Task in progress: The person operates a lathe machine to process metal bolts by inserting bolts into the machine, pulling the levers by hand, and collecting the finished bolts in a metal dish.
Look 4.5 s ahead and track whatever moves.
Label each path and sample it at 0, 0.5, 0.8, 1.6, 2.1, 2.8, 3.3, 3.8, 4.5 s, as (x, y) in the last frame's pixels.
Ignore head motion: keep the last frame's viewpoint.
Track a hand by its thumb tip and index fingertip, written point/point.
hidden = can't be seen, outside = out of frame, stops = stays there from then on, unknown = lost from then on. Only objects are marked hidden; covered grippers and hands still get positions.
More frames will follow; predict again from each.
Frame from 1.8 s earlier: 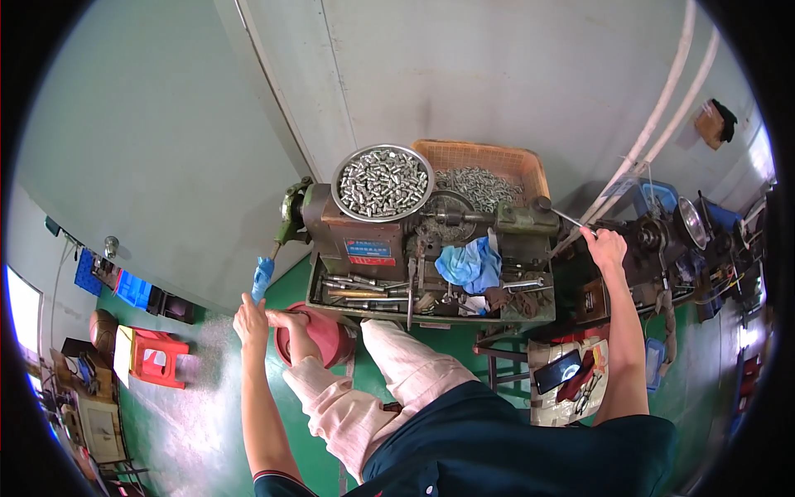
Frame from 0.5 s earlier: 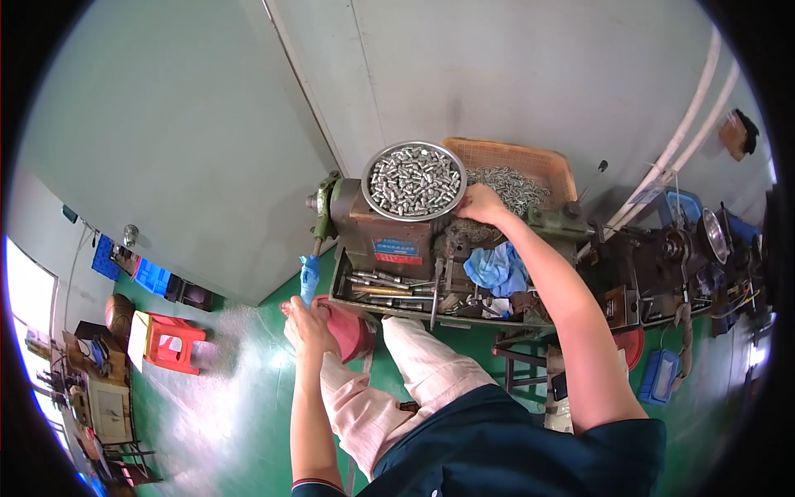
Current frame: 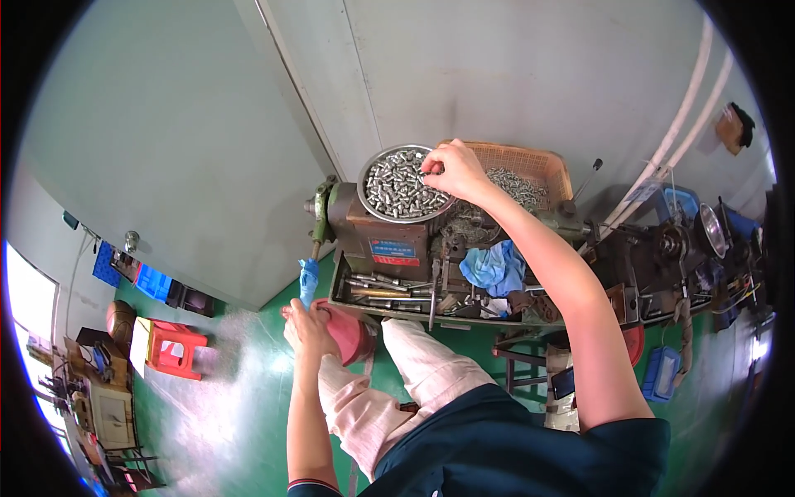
lever with blue-wrapped handle: (308, 276) (308, 275) (308, 275) (298, 273) (287, 270) stops
steel lever with black grip: (586, 180) (586, 180) (586, 180) (586, 180) (587, 179) (596, 224) (595, 225) (595, 227) (592, 188)
small metal bolt: (425, 174) (447, 148) hidden hidden hidden hidden hidden hidden hidden
left hand: (312, 305)/(300, 309) (313, 304)/(301, 310) (313, 304)/(300, 310) (301, 300)/(288, 304) (284, 297)/(271, 300) stops
right hand: (429, 177)/(430, 172) (447, 158)/(451, 154) (460, 203)/(460, 196) (451, 216)/(451, 210) (563, 179)/(570, 178) (606, 231)/(622, 242) (605, 232)/(619, 243) (604, 233)/(619, 245) (470, 206)/(472, 200)

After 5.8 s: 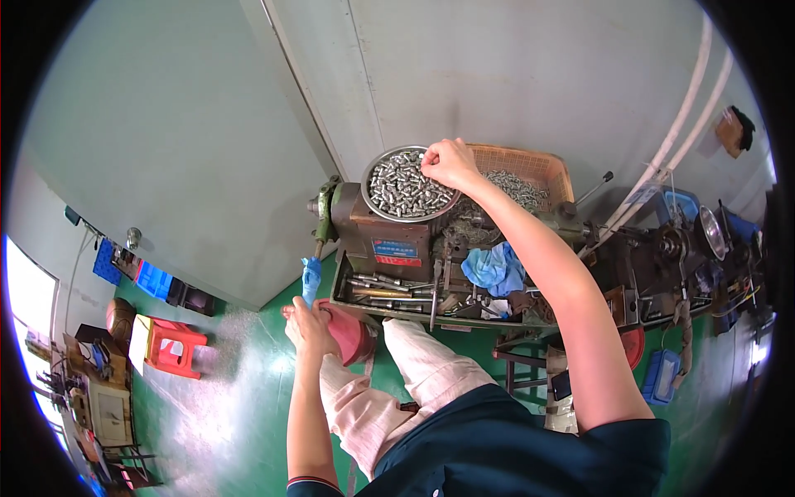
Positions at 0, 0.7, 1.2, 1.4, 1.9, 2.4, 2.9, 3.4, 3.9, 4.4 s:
lever with blue-wrapped handle: (311, 275) (311, 274) (311, 274) (299, 273) (289, 270) (288, 270) (288, 271) (289, 270) (288, 270) (295, 272)
steel lever with black grip: (593, 190) (593, 190) (593, 190) (593, 190) (593, 187) (596, 223) (595, 224) (595, 225) (593, 185) (593, 185)
left hand: (315, 301)/(303, 308) (315, 302)/(303, 308) (317, 303)/(303, 308) (301, 299)/(287, 304) (286, 295)/(272, 298) (286, 296)/(272, 299) (285, 296)/(273, 299) (286, 296)/(273, 299) (285, 296)/(272, 298) (293, 300)/(281, 305)
right hand: (427, 169)/(428, 167) (460, 207)/(459, 201) (454, 218)/(455, 212) (453, 217)/(454, 212) (560, 177)/(571, 179) (609, 231)/(623, 240) (607, 234)/(623, 245) (606, 235)/(621, 248) (560, 193)/(569, 181) (454, 216)/(455, 211)

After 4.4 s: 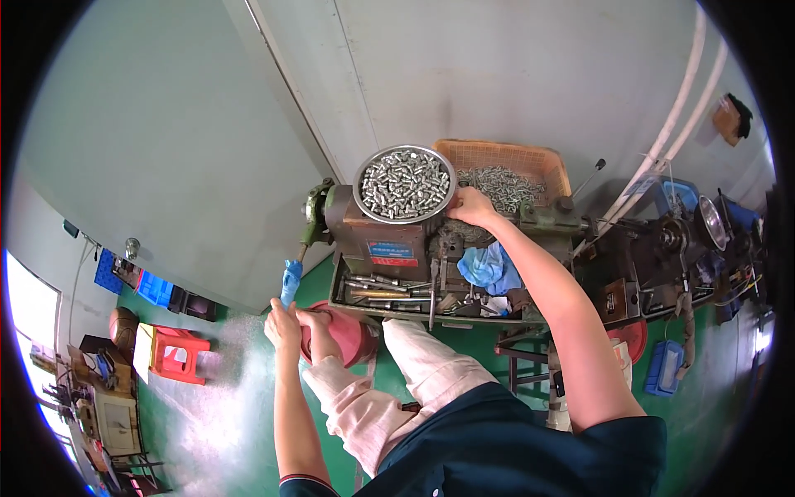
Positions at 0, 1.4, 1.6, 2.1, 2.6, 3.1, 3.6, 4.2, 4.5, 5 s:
steel lever with black grip: (586, 179) (586, 179) (586, 179) (586, 179) (586, 179) (597, 206) (595, 221) (593, 222) (593, 222) (590, 182)
left hand: (292, 304)/(280, 309) (313, 306)/(300, 312) (313, 306)/(301, 312) (313, 306)/(300, 311) (299, 302)/(286, 306) (283, 299)/(270, 302) stops
right hand: (451, 214)/(451, 208) (462, 180)/(463, 173) (458, 206)/(458, 200) (449, 217)/(449, 211) (487, 182)/(486, 182) (597, 201)/(607, 200) (605, 226)/(621, 237) (604, 228)/(619, 238) (603, 229)/(619, 240) (554, 183)/(559, 172)

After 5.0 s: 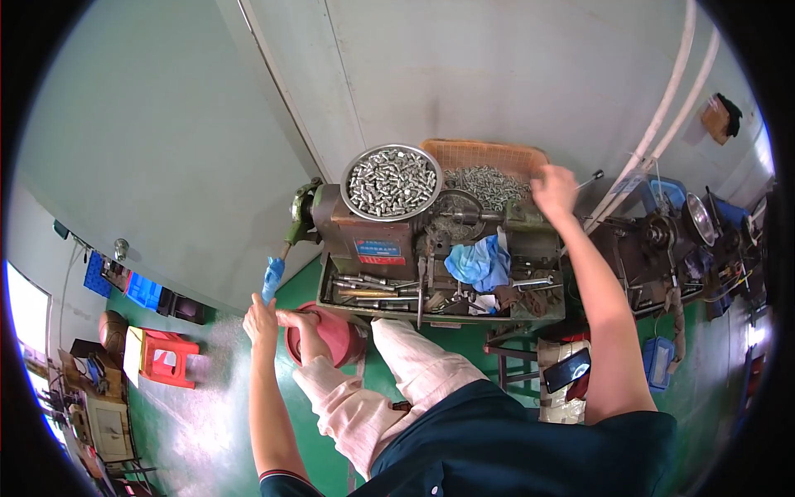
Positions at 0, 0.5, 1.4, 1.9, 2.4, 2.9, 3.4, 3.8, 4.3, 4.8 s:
lever with blue-wrapped handle: (273, 273) (282, 276) (295, 278) (294, 278) (294, 279) (283, 277) (275, 272) stops
steel lever with black grip: (586, 183) (586, 183) (586, 183) (586, 183) (586, 183) (586, 183) (584, 181) (580, 215) stops
small metal bolt: hidden hidden (414, 181) (443, 157) hidden hidden hidden hidden hidden hidden
left hand: (272, 300)/(259, 303) (283, 303)/(270, 308) (300, 306)/(288, 312) (300, 305)/(288, 313) (300, 305)/(288, 313) (285, 304)/(272, 308) (272, 299)/(259, 303) stops
right hand: (540, 180)/(545, 169) (437, 214)/(437, 208) (417, 185)/(421, 179) (447, 163)/(449, 157) (436, 215)/(436, 208) (434, 209)/(435, 204) (565, 182)/(571, 182) (593, 222)/(609, 232) stops

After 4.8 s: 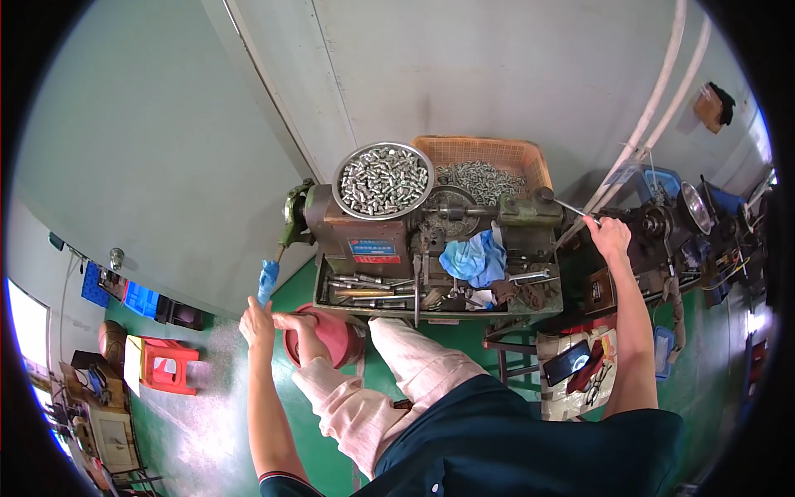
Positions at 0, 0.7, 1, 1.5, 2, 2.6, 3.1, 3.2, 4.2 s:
lever with blue-wrapped handle: (268, 276) (268, 277) (270, 279) (290, 281) (290, 281) (289, 282) (290, 282) (290, 282) (268, 276)
steel lever with black grip: (573, 209) (567, 169) stops
small metal bolt: hidden hidden hidden hidden (399, 160) (418, 144) hidden hidden hidden
left hand: (268, 303)/(255, 306) (268, 303)/(255, 308) (269, 305)/(256, 310) (297, 306)/(284, 315) (297, 308)/(285, 315) (296, 308)/(284, 316) (297, 309)/(284, 316) (297, 309)/(284, 316) (267, 303)/(254, 307)
right hand: (586, 218)/(603, 229) (461, 193)/(463, 185) (429, 211)/(430, 206) (437, 207)/(436, 202) (404, 163)/(403, 160) (422, 139)/(421, 139) (432, 210)/(433, 204) (430, 210)/(432, 204) (522, 169)/(528, 165)

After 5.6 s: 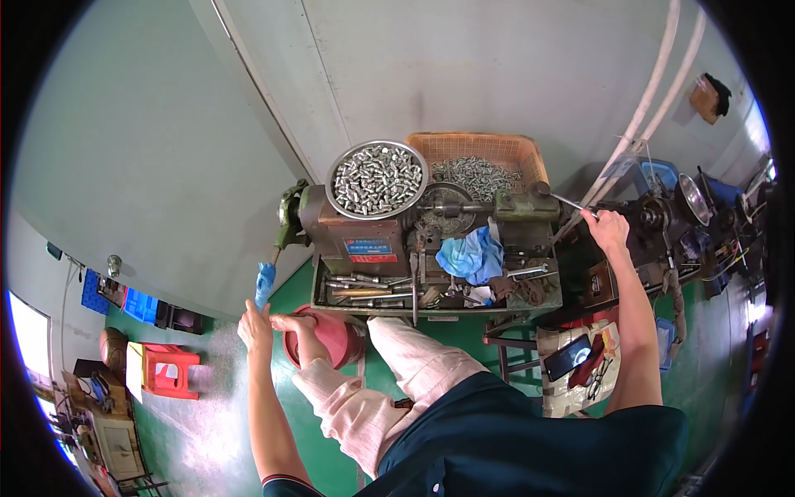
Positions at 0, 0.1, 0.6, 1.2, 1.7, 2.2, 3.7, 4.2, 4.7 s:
lever with blue-wrapped handle: (266, 278) (266, 278) (265, 280) (271, 282) (288, 283) (288, 282) (275, 281) (266, 278) (265, 280)
steel lever with black grip: (570, 203) (571, 202) (565, 188) (566, 167) (566, 167) (566, 167) (566, 167) (569, 182) (570, 202)
right hand: (584, 211)/(600, 223) (584, 212)/(600, 223) (564, 178)/(574, 166) (425, 207)/(425, 201) (449, 171)/(449, 170) (395, 155)/(402, 151) (425, 197)/(427, 193) (569, 173)/(579, 174) (585, 210)/(602, 220)

